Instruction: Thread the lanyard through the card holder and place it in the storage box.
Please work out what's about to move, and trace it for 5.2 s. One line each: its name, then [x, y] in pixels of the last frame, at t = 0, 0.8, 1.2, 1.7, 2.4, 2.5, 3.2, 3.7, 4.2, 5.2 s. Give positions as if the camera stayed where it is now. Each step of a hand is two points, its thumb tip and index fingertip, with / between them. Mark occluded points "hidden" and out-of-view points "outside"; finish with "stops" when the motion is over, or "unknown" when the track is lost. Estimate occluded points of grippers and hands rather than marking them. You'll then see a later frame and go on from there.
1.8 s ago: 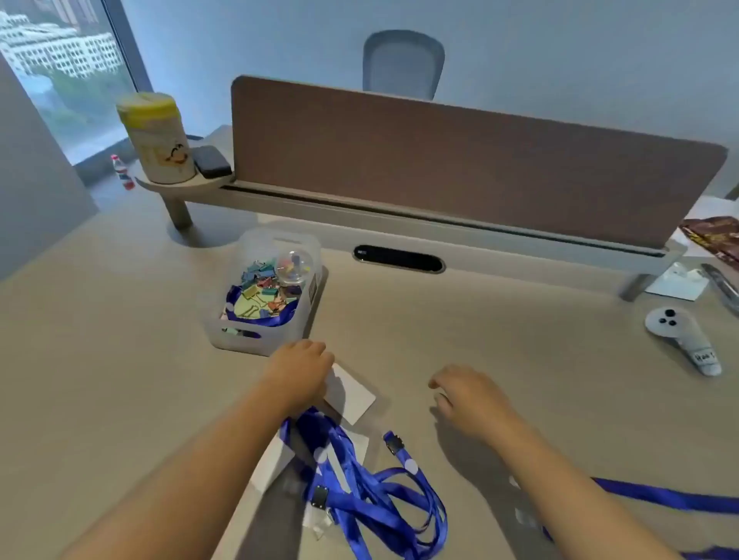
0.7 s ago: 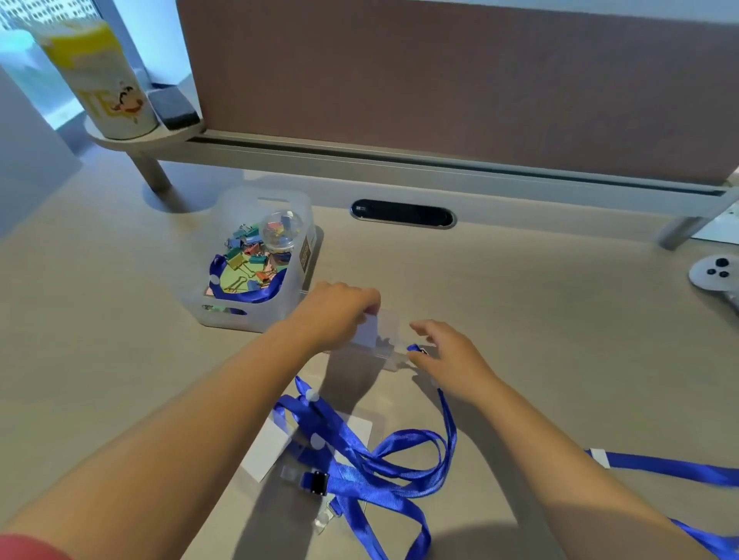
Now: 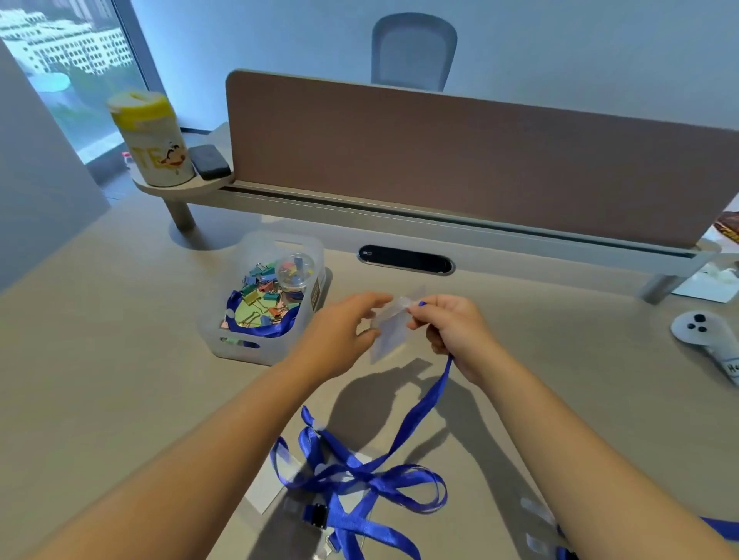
clear card holder with white card: [390, 328] [384, 316] [381, 267] [382, 222] [366, 155] [361, 162] [356, 319] [361, 356] [358, 354] [157, 293]
blue lanyard: [412, 421] [397, 393] [392, 363] [389, 336] [408, 324] [423, 343] [428, 373] [430, 375] [421, 379] [258, 298]
left hand: [384, 321]/[391, 285] [386, 282]/[384, 266] [389, 208]/[384, 214] [378, 117]/[385, 129] [347, 134]/[347, 135] [338, 144]/[330, 145] [345, 296]/[347, 283] [353, 330]/[354, 323] [349, 326]/[348, 317] [128, 260]/[141, 258]
right hand: [409, 307]/[409, 317] [402, 262]/[392, 270] [400, 188]/[393, 200] [391, 114]/[390, 125] [388, 98]/[381, 116] [393, 118]/[387, 134] [431, 286]/[429, 275] [408, 408]/[418, 352] [435, 378]/[434, 379] [247, 278]/[253, 286]

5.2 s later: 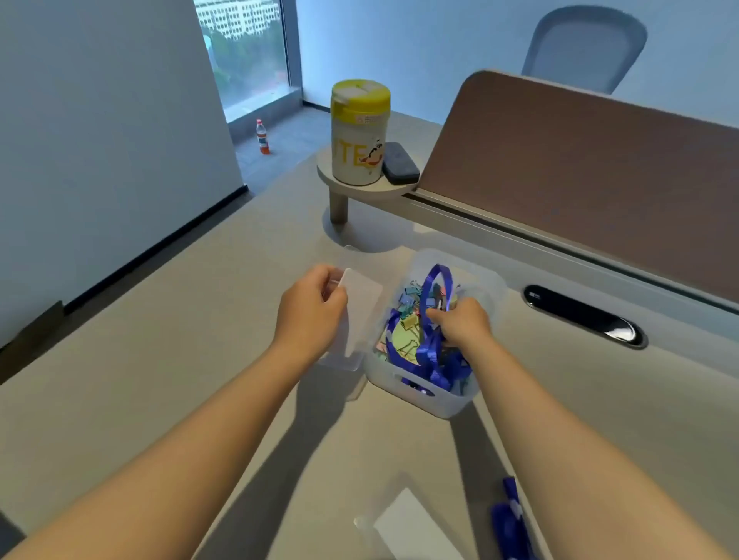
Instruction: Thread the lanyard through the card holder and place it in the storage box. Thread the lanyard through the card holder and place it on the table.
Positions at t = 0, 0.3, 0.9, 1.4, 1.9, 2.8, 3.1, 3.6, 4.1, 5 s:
clear card holder with white card: [354, 318] [413, 327] outside outside outside outside outside outside outside outside
blue lanyard: [434, 335] [442, 350] stops
left hand: [337, 276]/[345, 273] [399, 287]/[402, 283] outside outside outside outside outside outside outside/[734, 555] outside/[711, 544]
right hand: [425, 308]/[434, 322] [472, 326]/[484, 356] outside outside outside outside outside outside outside outside/[688, 546]

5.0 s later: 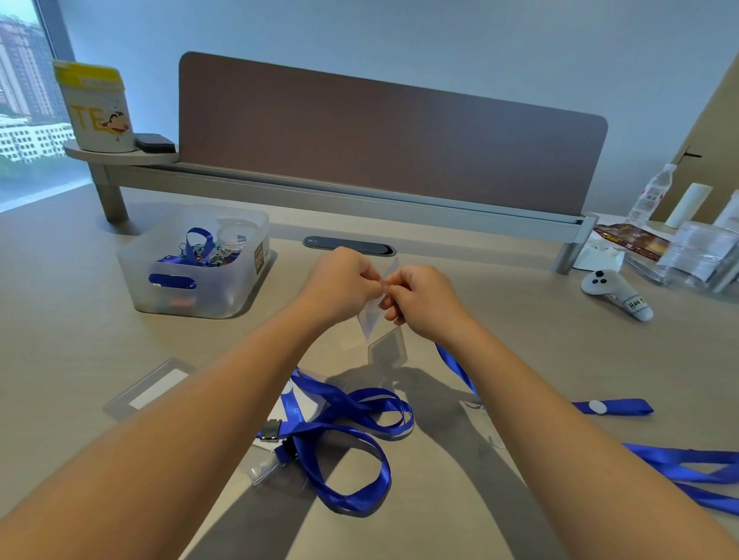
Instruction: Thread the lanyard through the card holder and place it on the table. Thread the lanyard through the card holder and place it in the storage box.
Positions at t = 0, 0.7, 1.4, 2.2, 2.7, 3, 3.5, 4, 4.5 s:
clear card holder with white card: [372, 312] [373, 277] [366, 219] [308, 262] [304, 274] stops
blue lanyard: [462, 375] [474, 366] [527, 394] [454, 270] [460, 288] stops
clear card holder with white card: [158, 390] [158, 390] [158, 390] hidden hidden hidden hidden [196, 417] [148, 432]
left hand: [383, 272]/[382, 274] [351, 287]/[371, 342] [380, 226]/[370, 215] [312, 264]/[303, 267] [311, 273]/[300, 275] unknown
right hand: [382, 276]/[375, 285] [402, 254]/[390, 260] [424, 277]/[371, 298] [471, 263]/[460, 261] [490, 287]/[479, 279] unknown

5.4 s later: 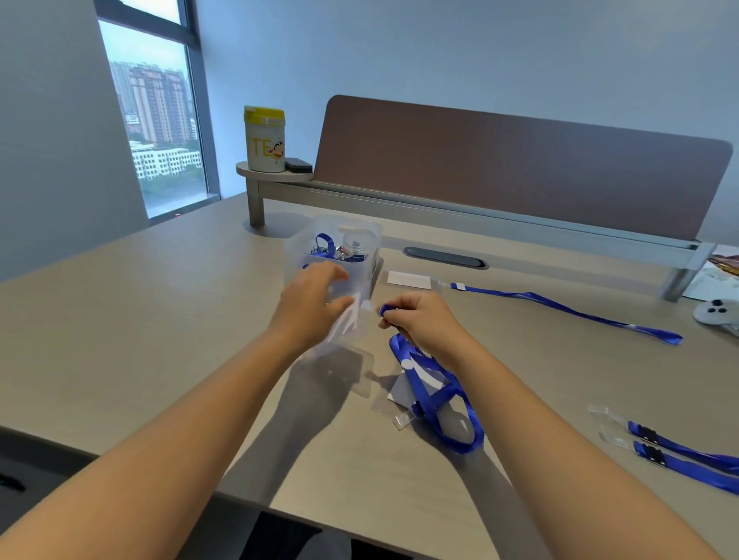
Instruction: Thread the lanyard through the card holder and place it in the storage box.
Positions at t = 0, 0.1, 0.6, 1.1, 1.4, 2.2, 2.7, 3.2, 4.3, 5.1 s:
clear card holder with white card: [344, 320] [352, 303] [362, 323] [348, 326] [361, 304] [367, 334] [347, 333] [373, 319] [481, 225] [403, 301]
blue lanyard: [439, 404] [439, 402] [436, 400] [442, 406] [439, 407] [437, 408] [430, 406] [428, 393] [506, 373] [477, 408]
left hand: [354, 292]/[346, 272] [370, 298]/[362, 284] [356, 287]/[357, 274] [366, 269]/[359, 254] [368, 303]/[364, 286] [370, 268]/[366, 273] [361, 260]/[367, 269] [361, 252]/[377, 262] [444, 248]/[435, 238] [375, 298]/[375, 300]
right hand: [387, 313]/[376, 314] [382, 304]/[373, 307] [369, 297]/[368, 290] [387, 268]/[382, 277] [385, 275]/[378, 286] [376, 274]/[372, 285] [372, 266]/[367, 277] [379, 259]/[373, 268] [506, 221]/[499, 235] [438, 363]/[448, 362]

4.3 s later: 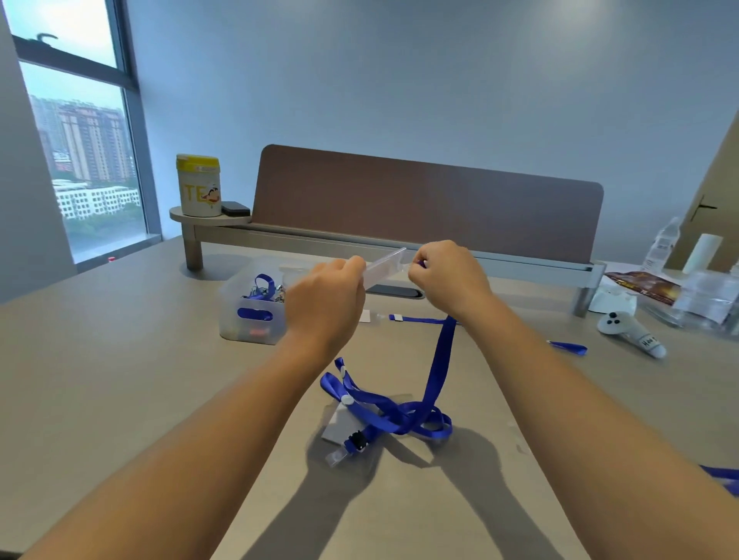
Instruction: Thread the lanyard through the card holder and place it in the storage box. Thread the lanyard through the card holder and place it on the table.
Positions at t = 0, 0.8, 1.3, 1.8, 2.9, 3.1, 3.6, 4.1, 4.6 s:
clear card holder with white card: [380, 269] [324, 337] [305, 342] [242, 282] [319, 293] [392, 334] [487, 354] [475, 330] [443, 334]
blue lanyard: [430, 398] [412, 434] [398, 426] [322, 320] [261, 293] stops
blue lanyard: [577, 455] [577, 455] [577, 455] [577, 455] [577, 455] [577, 455] [712, 473] [690, 424] [571, 403]
left hand: [361, 287]/[353, 279] [303, 338]/[305, 340] [285, 340]/[288, 341] [224, 272]/[227, 277] [303, 289]/[302, 286] [385, 327]/[378, 331] [475, 347]/[475, 342] [463, 319]/[461, 324] [437, 302]/[439, 302]
right hand: [414, 261]/[413, 272] [369, 395]/[379, 394] [362, 398]/[372, 407] [332, 261]/[327, 270] [378, 323]/[380, 312] [478, 378]/[477, 366] [536, 432]/[534, 421] [542, 332]/[531, 336] [472, 301]/[465, 319]

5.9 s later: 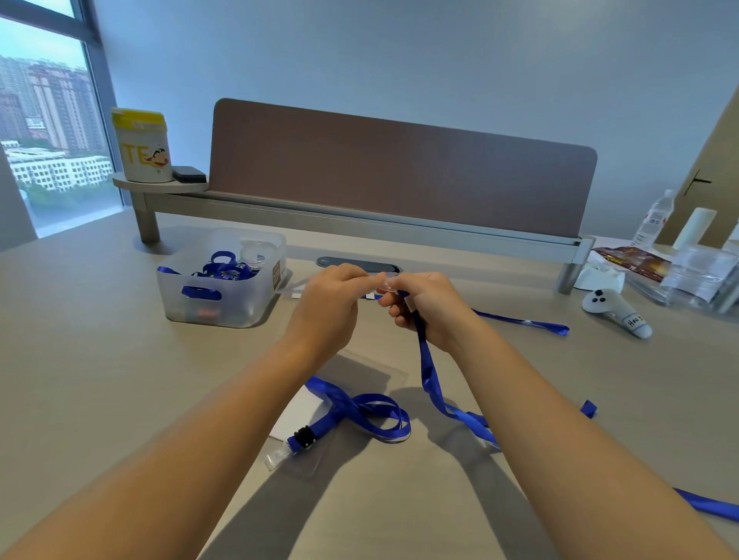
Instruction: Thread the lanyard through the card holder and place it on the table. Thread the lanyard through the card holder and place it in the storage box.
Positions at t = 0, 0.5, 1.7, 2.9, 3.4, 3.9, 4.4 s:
clear card holder with white card: [369, 285] [355, 310] [366, 275] [313, 279] [303, 300] [318, 313] [311, 320]
blue lanyard: [460, 413] [445, 404] [458, 392] [466, 305] [468, 306] [468, 334] [473, 336]
left hand: [354, 297]/[374, 283] [361, 271]/[358, 270] [337, 276]/[343, 315] [318, 286]/[321, 286] [306, 303]/[307, 306] [321, 311]/[308, 314] [309, 347]/[301, 333]
right hand: [385, 277]/[378, 291] [365, 280]/[352, 291] [389, 263]/[372, 271] [464, 282]/[437, 279] [511, 301]/[505, 300] [500, 328]/[497, 329] [427, 350]/[424, 349]

